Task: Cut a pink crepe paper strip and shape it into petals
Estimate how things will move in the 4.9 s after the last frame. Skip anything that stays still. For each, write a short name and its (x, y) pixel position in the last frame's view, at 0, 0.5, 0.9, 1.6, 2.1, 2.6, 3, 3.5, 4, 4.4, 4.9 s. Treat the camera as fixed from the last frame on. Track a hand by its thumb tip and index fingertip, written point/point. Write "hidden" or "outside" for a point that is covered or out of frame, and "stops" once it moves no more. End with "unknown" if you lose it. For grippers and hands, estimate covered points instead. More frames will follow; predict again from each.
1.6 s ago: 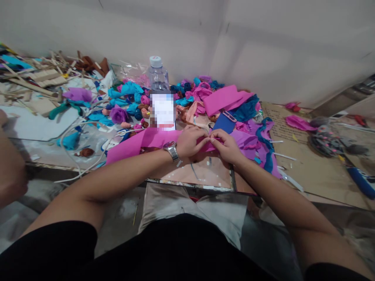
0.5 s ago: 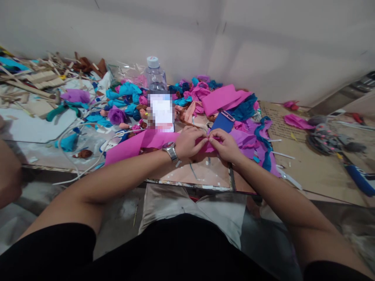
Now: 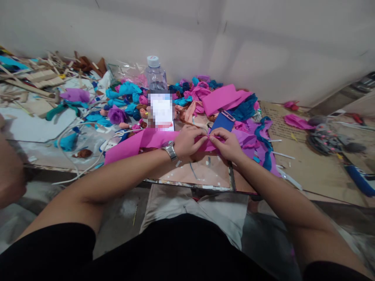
left hand: (208, 138)/(207, 138) (204, 129)/(203, 134) (208, 135)/(206, 134) (205, 139)/(207, 139) (200, 137)/(205, 139) (198, 137)/(208, 135) (207, 139)/(207, 140) stops

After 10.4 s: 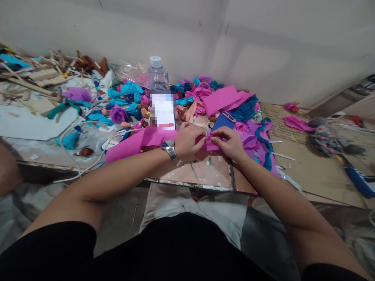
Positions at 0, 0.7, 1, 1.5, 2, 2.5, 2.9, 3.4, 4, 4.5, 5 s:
left hand: (206, 139)/(205, 139) (205, 137)/(204, 138) (206, 138)/(205, 139) (206, 140)/(205, 141) (206, 140)/(205, 141) (207, 141)/(205, 142) (206, 140)/(205, 141) (206, 142)/(205, 143) (207, 143)/(206, 145) (205, 144)/(200, 147) (203, 143)/(201, 147)
right hand: (211, 138)/(211, 136) (213, 136)/(214, 138) (211, 138)/(213, 142) (210, 139)/(209, 142) (210, 142)/(208, 143) (211, 141)/(209, 142) (212, 138)/(213, 141) (211, 141)/(210, 142) (209, 143)/(207, 142) stops

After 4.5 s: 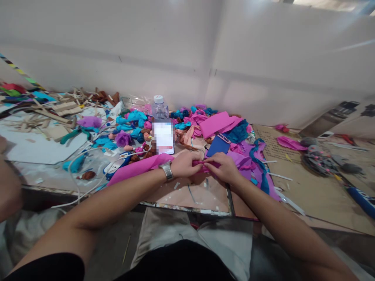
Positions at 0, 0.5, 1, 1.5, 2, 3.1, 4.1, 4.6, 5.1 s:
left hand: (201, 166)/(197, 169) (199, 165)/(198, 168) (200, 166)/(201, 166) (195, 161)/(199, 159) (197, 164)/(199, 166) (202, 163)/(197, 168) (203, 162)/(202, 163) stops

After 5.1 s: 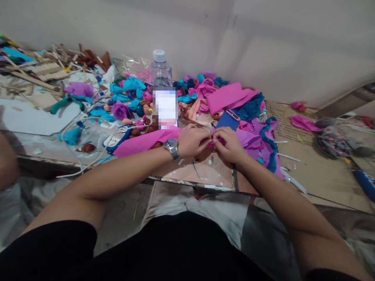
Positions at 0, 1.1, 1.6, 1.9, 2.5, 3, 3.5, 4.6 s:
left hand: (211, 142)/(209, 142) (204, 140)/(207, 138) (200, 131)/(205, 130) (199, 130)/(206, 127) (210, 137)/(207, 140) (210, 138)/(207, 141) stops
right hand: (214, 141)/(214, 142) (219, 136)/(220, 137) (223, 133)/(223, 134) (221, 133)/(222, 134) (212, 139)/(213, 139) (214, 139)/(214, 140) (213, 140)/(214, 141) (211, 140)/(211, 140)

